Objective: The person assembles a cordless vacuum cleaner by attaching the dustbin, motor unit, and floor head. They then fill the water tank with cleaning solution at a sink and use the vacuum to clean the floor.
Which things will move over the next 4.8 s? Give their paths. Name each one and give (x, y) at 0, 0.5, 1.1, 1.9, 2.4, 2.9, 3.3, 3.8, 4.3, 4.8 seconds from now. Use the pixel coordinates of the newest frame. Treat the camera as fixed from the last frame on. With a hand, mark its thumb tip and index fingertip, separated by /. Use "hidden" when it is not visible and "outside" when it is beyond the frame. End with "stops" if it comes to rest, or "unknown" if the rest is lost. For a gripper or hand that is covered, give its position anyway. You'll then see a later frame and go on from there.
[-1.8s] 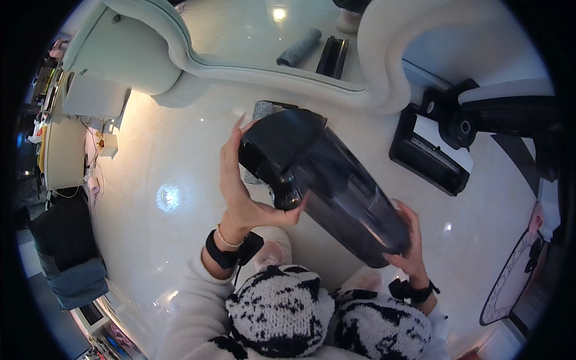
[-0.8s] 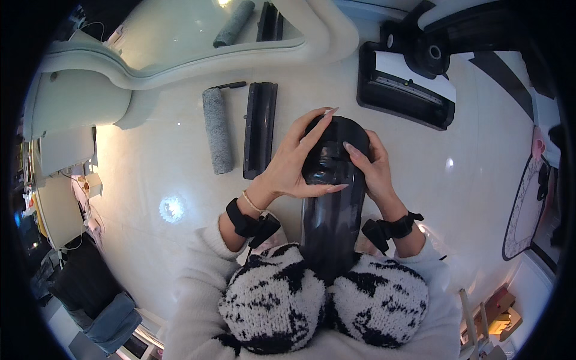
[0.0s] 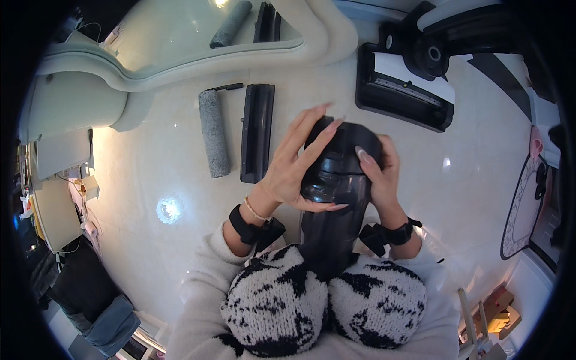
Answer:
dark translucent dustbin with black lid: (336, 193) (323, 171) (350, 182) (360, 164) (338, 159) (351, 142) (453, 112) (480, 74) (487, 75) (466, 66)
left hand: (343, 202)/(333, 119) (349, 217)/(327, 114) (369, 216)/(367, 141) (381, 208)/(381, 129) (371, 212)/(369, 129) (370, 183)/(360, 134) (433, 183)/(453, 80) (489, 107)/(445, 11) (481, 103)/(457, 9) (446, 74)/(420, 13)
right hand: (357, 156)/(361, 138) (356, 209)/(392, 127) (390, 180)/(396, 128) (390, 171)/(410, 130) (371, 186)/(396, 131) (415, 164)/(415, 131) (485, 161)/(482, 107) (499, 91)/(497, 62) (502, 88)/(510, 39) (493, 78)/(514, 39)

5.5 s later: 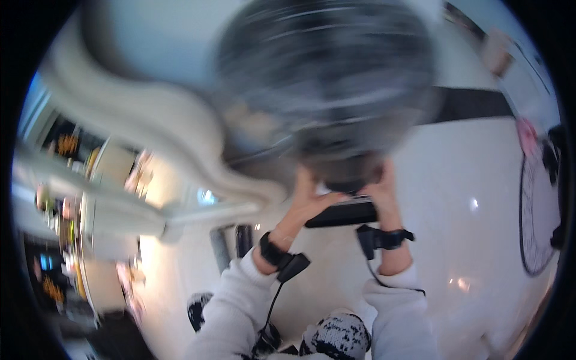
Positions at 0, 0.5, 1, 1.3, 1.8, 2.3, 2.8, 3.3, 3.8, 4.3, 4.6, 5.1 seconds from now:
dark translucent dustbin with black lid: (344, 180) (326, 174) stops
gray fuzzy roller brush: (220, 249) (219, 252) (232, 239) (298, 231) (328, 209) (330, 208) (335, 208) (340, 209) (336, 207) (333, 210) (333, 208) (344, 206)
left hand: (346, 200)/(320, 156) (239, 235)/(215, 235) (239, 237)/(240, 236) (272, 213)/(275, 207) (303, 198)/(297, 192) (316, 202)/(301, 188) (321, 203)/(299, 186) (324, 203)/(302, 187) (322, 203)/(300, 187) (315, 202)/(302, 188) (319, 201)/(302, 185) (323, 202)/(298, 183)
right hand: (352, 189)/(373, 136) (329, 223)/(329, 215) (266, 265)/(266, 237) (330, 252)/(326, 225) (356, 217)/(353, 199) (365, 214)/(363, 196) (375, 200)/(390, 190) (380, 200)/(391, 193) (374, 205)/(388, 193) (349, 220)/(343, 202) (356, 211)/(361, 194) (382, 185)/(391, 181)

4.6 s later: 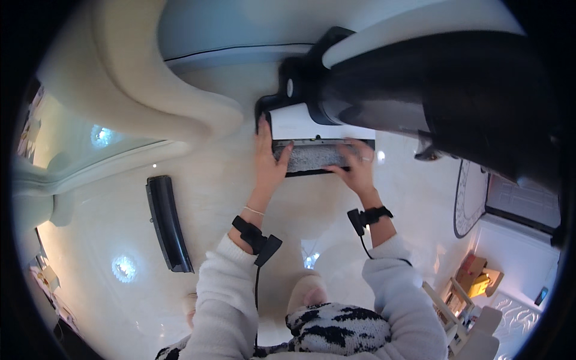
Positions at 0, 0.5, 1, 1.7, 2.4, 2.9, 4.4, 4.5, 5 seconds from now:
long black brush cover: (168, 224) (168, 224) (168, 224) (205, 216) (315, 152) (314, 150) (319, 152) (278, 157) (278, 157)
left hand: (289, 146)/(264, 118) (293, 146)/(258, 113) (292, 152)/(254, 115) (188, 206)/(194, 189) (272, 146)/(259, 138) (273, 136)/(256, 125) (283, 139)/(244, 125) (309, 131)/(263, 107) unknown
right hand: (334, 163)/(347, 143) (367, 136)/(371, 133) (372, 137)/(376, 133) (262, 239)/(257, 202) (353, 142)/(359, 138) (355, 139)/(354, 135) (376, 142)/(394, 129) (468, 145)/(481, 134) unknown

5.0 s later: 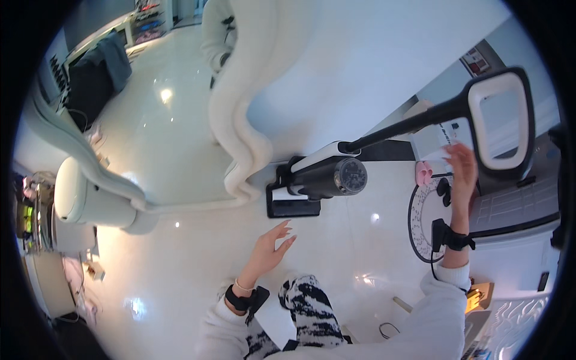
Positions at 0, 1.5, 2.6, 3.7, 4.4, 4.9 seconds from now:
slim translucent water tank: hidden (304, 174) (368, 107) hidden hidden hidden
left hand: (295, 240)/(288, 220) (501, 294)/(509, 272) (509, 222)/(498, 164) unknown
right hand: (449, 157)/(449, 146) (304, 176)/(307, 173) (380, 88)/(369, 92) unknown

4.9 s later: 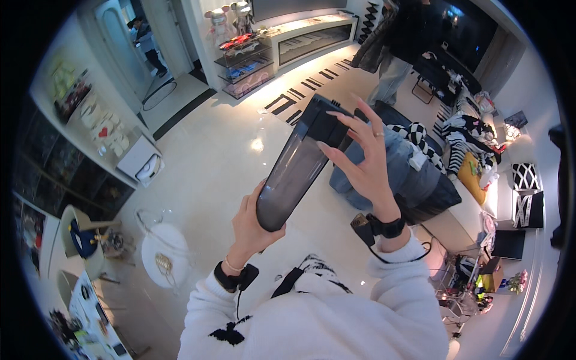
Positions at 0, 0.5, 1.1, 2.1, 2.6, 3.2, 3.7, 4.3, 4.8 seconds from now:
slim translucent water tank: (301, 162) (290, 37) (318, 6) (364, 11) (378, 11) (399, 14) stops
left hand: (281, 222)/(263, 182) (279, 69)/(270, 48) (311, 22)/(308, 13) (355, 13)/(356, 8) (374, 13)/(373, 9) (396, 15)/(395, 12) (401, 16)/(399, 14) stops
right hand: (331, 149)/(344, 115) (292, 25)/(301, 17) (318, 3)/outside (389, 15)/(389, 16) (394, 14)/(394, 14) (418, 26)/(418, 26) (417, 21)/(417, 21) (413, 17)/(413, 16) (408, 12)/(408, 11)

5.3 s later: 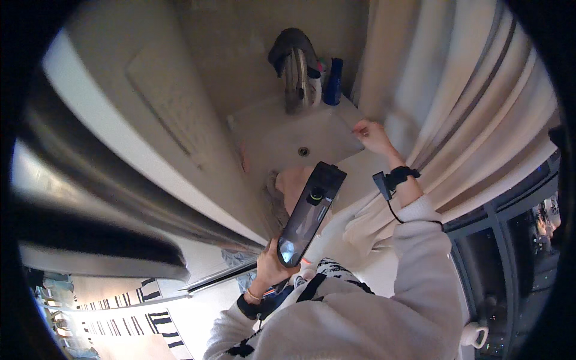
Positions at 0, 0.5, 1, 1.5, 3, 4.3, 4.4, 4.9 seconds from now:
slim translucent water tank: (311, 213) (308, 222) (306, 225) (301, 220) (303, 217) stops
left hand: (298, 264)/(279, 230) (311, 271)/(286, 244) (324, 265)/(293, 250) (319, 253)/(288, 238) (322, 254)/(292, 240) (323, 251)/(294, 236) stops
right hand: (356, 133)/(353, 129) (336, 122)/(331, 120) (308, 150)/(308, 150) (302, 154)/(302, 153) (307, 155)/(306, 153) (299, 162)/(298, 157) stops

